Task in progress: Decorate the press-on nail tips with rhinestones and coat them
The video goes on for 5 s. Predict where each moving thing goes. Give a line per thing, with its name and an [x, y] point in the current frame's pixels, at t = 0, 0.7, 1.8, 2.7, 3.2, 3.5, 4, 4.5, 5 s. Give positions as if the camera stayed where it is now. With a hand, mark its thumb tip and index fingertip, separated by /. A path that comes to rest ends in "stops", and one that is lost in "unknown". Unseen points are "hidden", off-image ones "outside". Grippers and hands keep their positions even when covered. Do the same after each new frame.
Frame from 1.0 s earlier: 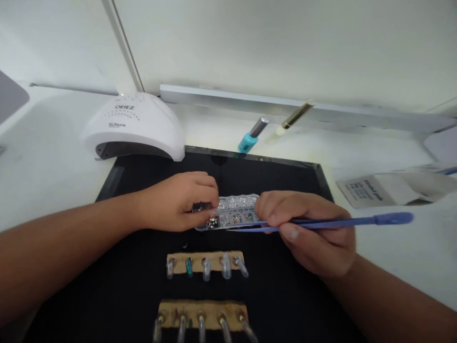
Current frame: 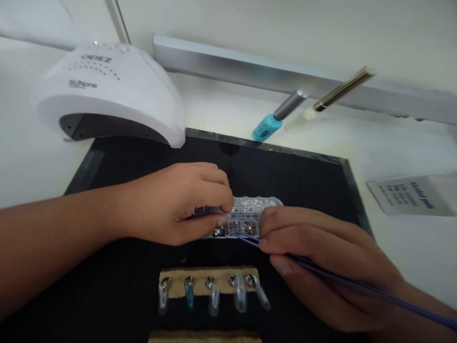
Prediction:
blue tweezers: [343, 282] [336, 282] [329, 281] [331, 275] hidden hidden hidden hidden hidden
tan holder strip with one teal and four clear nail tips: [211, 281] [211, 281] [211, 281] [211, 281] [211, 281] [211, 281] [211, 281] [208, 274] [215, 266]
left hand: [224, 215]/[227, 219] [223, 215]/[228, 219] [224, 215]/[226, 221] [224, 213]/[226, 221] [219, 232]/[228, 228] [253, 279]/[259, 251] [154, 245]/[161, 245] [164, 275]/[170, 261] [169, 260]/[173, 245]

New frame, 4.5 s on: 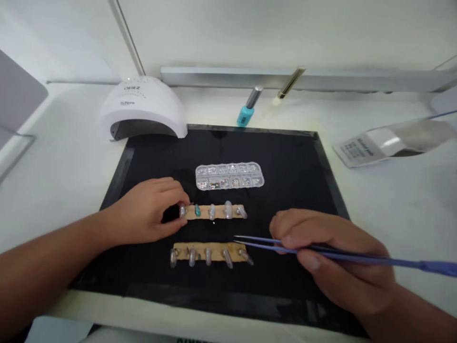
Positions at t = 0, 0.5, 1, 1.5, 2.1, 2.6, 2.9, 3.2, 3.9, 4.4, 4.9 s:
blue tweezers: [346, 257] [293, 264] [286, 269] [290, 270] [300, 260] [319, 223] [321, 224] [321, 224] [355, 201] [342, 197] [327, 198]
left hand: [184, 214]/[187, 207] [186, 205]/[188, 198] [186, 206]/[190, 197] [186, 206]/[190, 197] [186, 207]/[190, 197] [187, 208]/[191, 197] [189, 209]/[191, 197] [188, 208]/[192, 198] [195, 217]/[205, 214] [223, 220]/[232, 217] [219, 220]/[235, 217]
right hand: [296, 251]/[283, 246] [250, 246]/[241, 249] [248, 249]/[236, 249] [249, 247]/[238, 250] [255, 246]/[243, 244] [288, 219]/[278, 218] [285, 216]/[274, 215] [285, 217]/[272, 216] [321, 189]/[317, 187] [316, 178]/[293, 167] [298, 180]/[278, 175]

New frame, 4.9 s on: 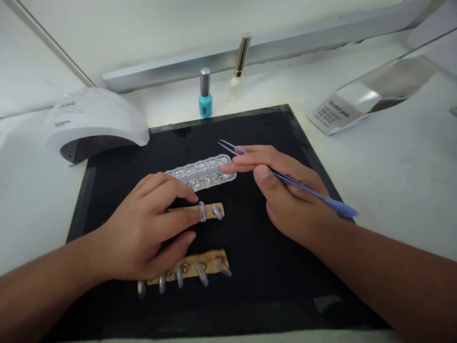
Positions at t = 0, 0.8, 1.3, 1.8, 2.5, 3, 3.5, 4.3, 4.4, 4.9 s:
blue tweezers: [286, 178] [284, 177] [334, 179] hidden [248, 127] [237, 128] [238, 133] [225, 166] [225, 166] [224, 174]
left hand: [186, 226]/[202, 220] [188, 228]/[203, 221] [146, 169]/[150, 163] [174, 178]/[179, 176] [182, 185]/[183, 177] [179, 183]/[183, 182] [176, 174]/[180, 175] stops
right hand: [254, 163]/[230, 164] [254, 162]/[228, 164] [334, 173]/[286, 134] unknown

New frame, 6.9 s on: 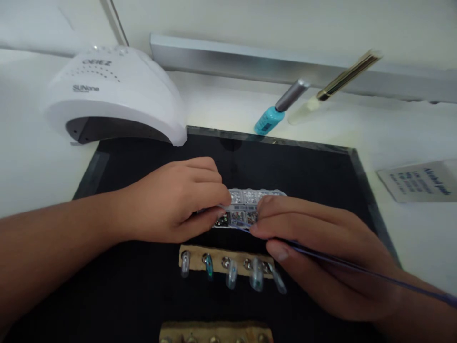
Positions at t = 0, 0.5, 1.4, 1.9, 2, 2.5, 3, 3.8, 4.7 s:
blue tweezers: [346, 265] [344, 268] [343, 268] [342, 266] [343, 265] [340, 233] [337, 250] [333, 268] [323, 288]
right hand: [266, 237]/[254, 239] [265, 242]/[251, 236] [269, 244]/[256, 241] [266, 237]/[256, 243] [268, 239]/[258, 244] [272, 219]/[258, 224] [270, 233]/[259, 236] [273, 246]/[260, 246] [270, 256]/[255, 256]

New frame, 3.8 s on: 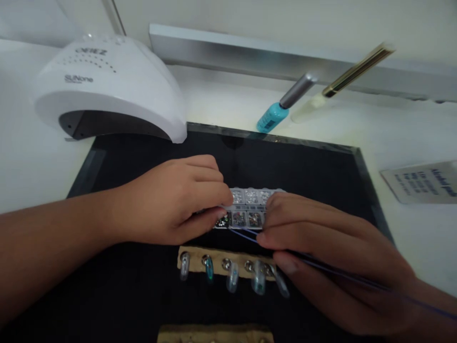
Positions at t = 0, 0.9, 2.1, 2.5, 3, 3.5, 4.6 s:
blue tweezers: [343, 274] [330, 295] [345, 254] [345, 259] [344, 257] [343, 262] [346, 230]
right hand: [277, 248]/[263, 249] [273, 259]/[257, 259] [274, 238]/[264, 239] [268, 241]/[258, 239] [268, 242]/[257, 240] [266, 241]/[256, 244] [275, 224]/[273, 232]

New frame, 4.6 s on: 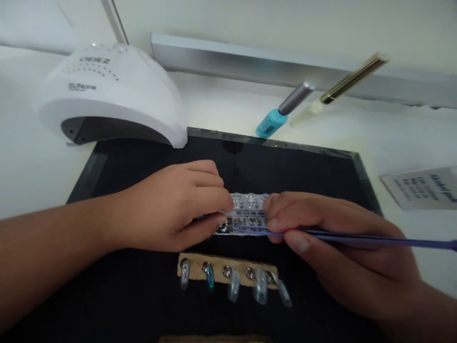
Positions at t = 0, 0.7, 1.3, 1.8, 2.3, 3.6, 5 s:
blue tweezers: [346, 238] [359, 240] hidden hidden hidden hidden [323, 334]
left hand: [227, 212]/[226, 217] [210, 227]/[219, 240] [207, 237]/[218, 246] [226, 307]/[257, 305] [224, 317]/[257, 322] [231, 311]/[259, 308] [232, 305]/[255, 303]

